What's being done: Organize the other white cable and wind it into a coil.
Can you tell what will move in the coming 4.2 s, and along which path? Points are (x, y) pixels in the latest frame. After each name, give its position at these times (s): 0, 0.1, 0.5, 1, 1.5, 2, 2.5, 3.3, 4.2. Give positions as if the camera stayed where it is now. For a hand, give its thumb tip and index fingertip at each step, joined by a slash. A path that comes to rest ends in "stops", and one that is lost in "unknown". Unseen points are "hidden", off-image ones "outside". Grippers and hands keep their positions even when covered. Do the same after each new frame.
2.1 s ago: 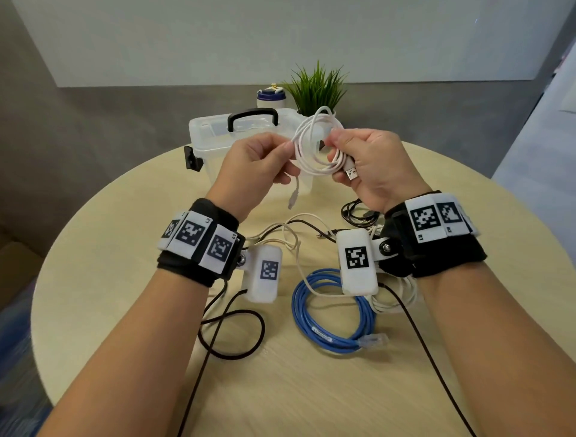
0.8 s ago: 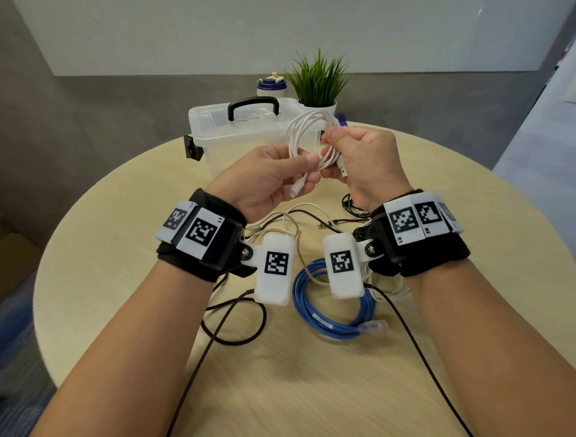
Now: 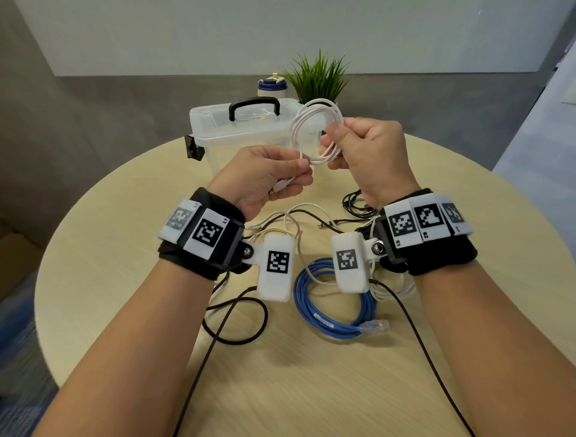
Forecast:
white USB cable: (317, 134) (311, 135) (303, 139) (307, 136) (307, 152) (305, 148) (315, 136) (311, 140) (317, 139)
left hand: (307, 164)/(310, 162) (305, 159)/(309, 153) (300, 147)/(312, 143) (315, 163)/(299, 160) (271, 135)/(257, 137) (274, 136)/(263, 142) (297, 158)/(289, 159) (290, 141)/(286, 146) (316, 161)/(311, 156)
right hand: (332, 123)/(321, 137) (323, 129)/(314, 142) (315, 137)/(304, 143) (323, 125)/(314, 135) (324, 141)/(320, 131) (323, 145)/(314, 142) (333, 132)/(327, 128) (328, 137)/(321, 136) (333, 132)/(328, 130)

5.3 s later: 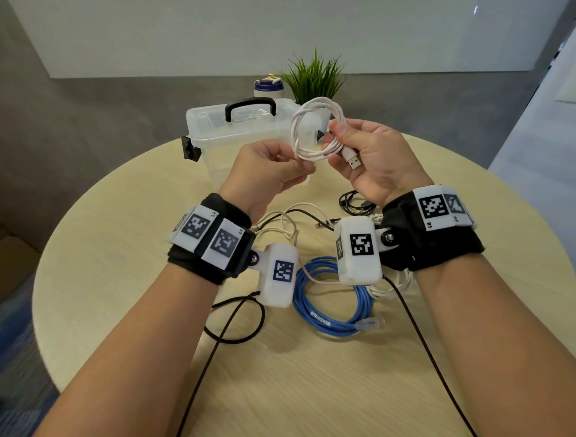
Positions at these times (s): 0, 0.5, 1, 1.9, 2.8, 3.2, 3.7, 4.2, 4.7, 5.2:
white USB cable: (318, 131) (305, 137) (294, 146) (304, 151) (299, 154) (313, 147) (309, 158) (293, 177) (290, 192) (290, 175)
left hand: (313, 170)/(305, 162) (305, 153)/(304, 147) (289, 152)/(280, 143) (310, 167)/(299, 153) (306, 167)/(303, 171) (320, 183)/(316, 171) (299, 124)/(313, 152) (295, 137)/(285, 160) (308, 155)/(295, 180) (283, 135)/(286, 155)
right hand: (333, 123)/(327, 124) (320, 135)/(317, 135) (309, 149)/(301, 146) (316, 140)/(316, 137) (313, 142)/(308, 140) (326, 138)/(321, 137) (319, 145)/(315, 144) (314, 170)/(298, 155) (321, 155)/(317, 145) (295, 173)/(302, 156)

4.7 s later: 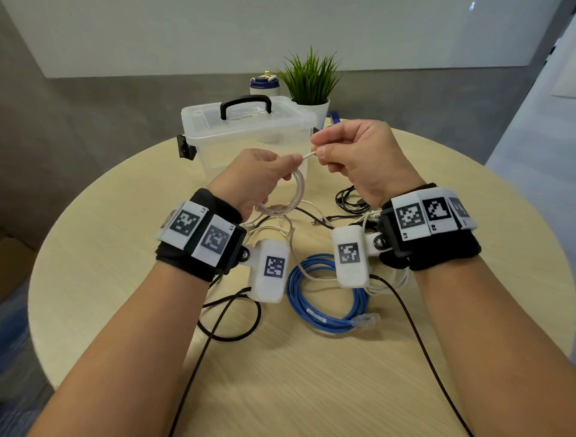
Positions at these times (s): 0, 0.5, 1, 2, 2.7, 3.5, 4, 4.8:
white USB cable: (285, 190) (285, 172) (295, 171) (308, 143) (304, 154) (334, 129) (315, 125) (319, 132)
left hand: (302, 153)/(290, 178) (278, 132)/(281, 153) (291, 136)/(293, 157) (300, 152)/(290, 152) (301, 158)/(302, 163) (286, 155)/(288, 164) (284, 146)/(285, 153) (300, 138)/(311, 138)
right hand: (316, 153)/(312, 142) (290, 171)/(297, 153) (295, 169)/(291, 154) (320, 128)/(314, 137) (308, 142)/(306, 133) (350, 115)/(340, 120) (333, 112)/(320, 120) (326, 124)/(320, 130)

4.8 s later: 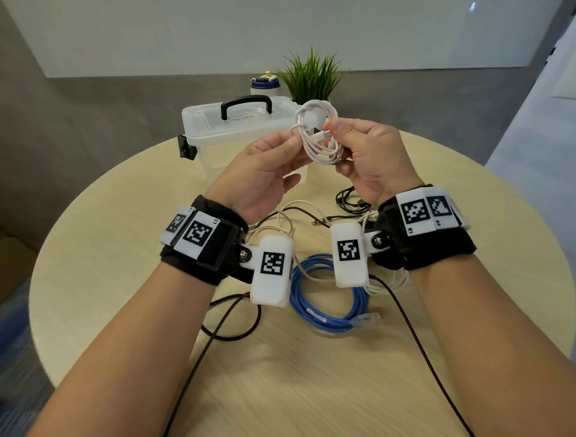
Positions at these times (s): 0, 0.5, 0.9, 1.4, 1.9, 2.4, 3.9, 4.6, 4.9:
white USB cable: (320, 132) (319, 142) (319, 141) (312, 139) (306, 136) (308, 147) (310, 148) (303, 140) (301, 141)
left hand: (300, 138)/(311, 138) (317, 156)/(323, 166) (318, 169)/(326, 165) (304, 152)/(303, 138) (299, 146)/(289, 133) (307, 156)/(314, 151) (317, 169)/(314, 159) (306, 155)/(288, 141) (305, 155)/(289, 138)
right hand: (326, 124)/(320, 130) (329, 125)/(321, 132) (333, 122)/(327, 127) (324, 133)/(318, 140) (315, 137)/(308, 143) (315, 136)/(310, 138) (318, 134)/(311, 134) (316, 129)/(307, 129) (309, 135)/(301, 136)

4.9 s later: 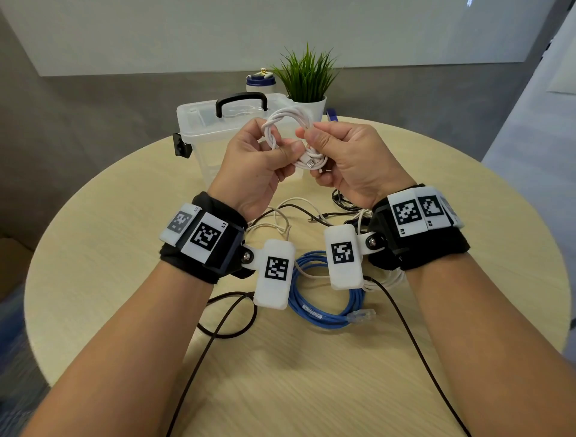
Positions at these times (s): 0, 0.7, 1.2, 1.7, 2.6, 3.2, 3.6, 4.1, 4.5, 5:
white USB cable: (295, 138) (294, 137) (295, 140) (292, 142) (296, 159) (311, 137) (313, 143) (301, 159) (311, 165) (317, 194)
left hand: (299, 152)/(283, 135) (301, 148)/(284, 137) (303, 150)/(284, 140) (300, 151)/(280, 143) (309, 176)/(304, 173) (308, 154)/(305, 148) (316, 152)/(329, 159) (284, 136)/(289, 156) (289, 151)/(300, 169) (276, 201)/(270, 212)
right hand: (304, 132)/(295, 133) (305, 130)/(296, 131) (303, 135)/(296, 135) (303, 137)/(295, 138) (301, 147)/(295, 143) (320, 124)/(316, 126) (323, 128)/(314, 135) (312, 140)/(300, 147) (320, 157)/(321, 158) (310, 177)/(325, 187)

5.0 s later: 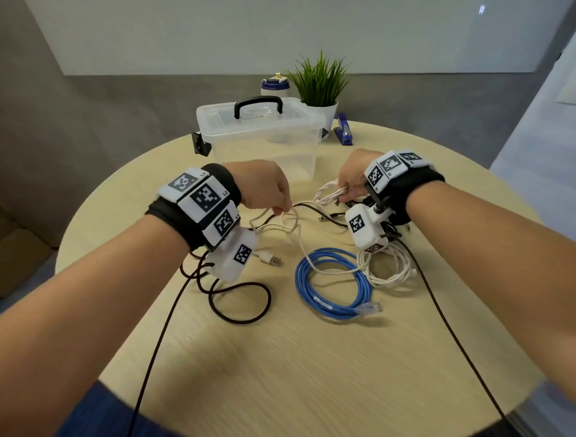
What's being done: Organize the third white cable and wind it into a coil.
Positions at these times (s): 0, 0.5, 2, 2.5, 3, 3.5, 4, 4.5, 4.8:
off-white USB cable: (290, 223) (296, 180) (301, 169) (290, 163) (290, 173) (294, 173) (279, 191) (253, 193) (254, 192)
left hand: (291, 199)/(284, 209) (275, 137)/(279, 148) (279, 86)/(303, 66) (300, 93)/(307, 81) (299, 99)/(305, 95) (288, 86)/(299, 86) (279, 117)/(283, 122) (247, 121)/(252, 129) (236, 113)/(243, 120)
right hand: (322, 178)/(336, 188) (314, 157)/(316, 175) (340, 147)/(343, 150) (299, 153)/(311, 122) (319, 131)/(311, 124) (313, 164)/(299, 141) (341, 100)/(333, 112) (344, 108)/(344, 129) (349, 102)/(323, 157)

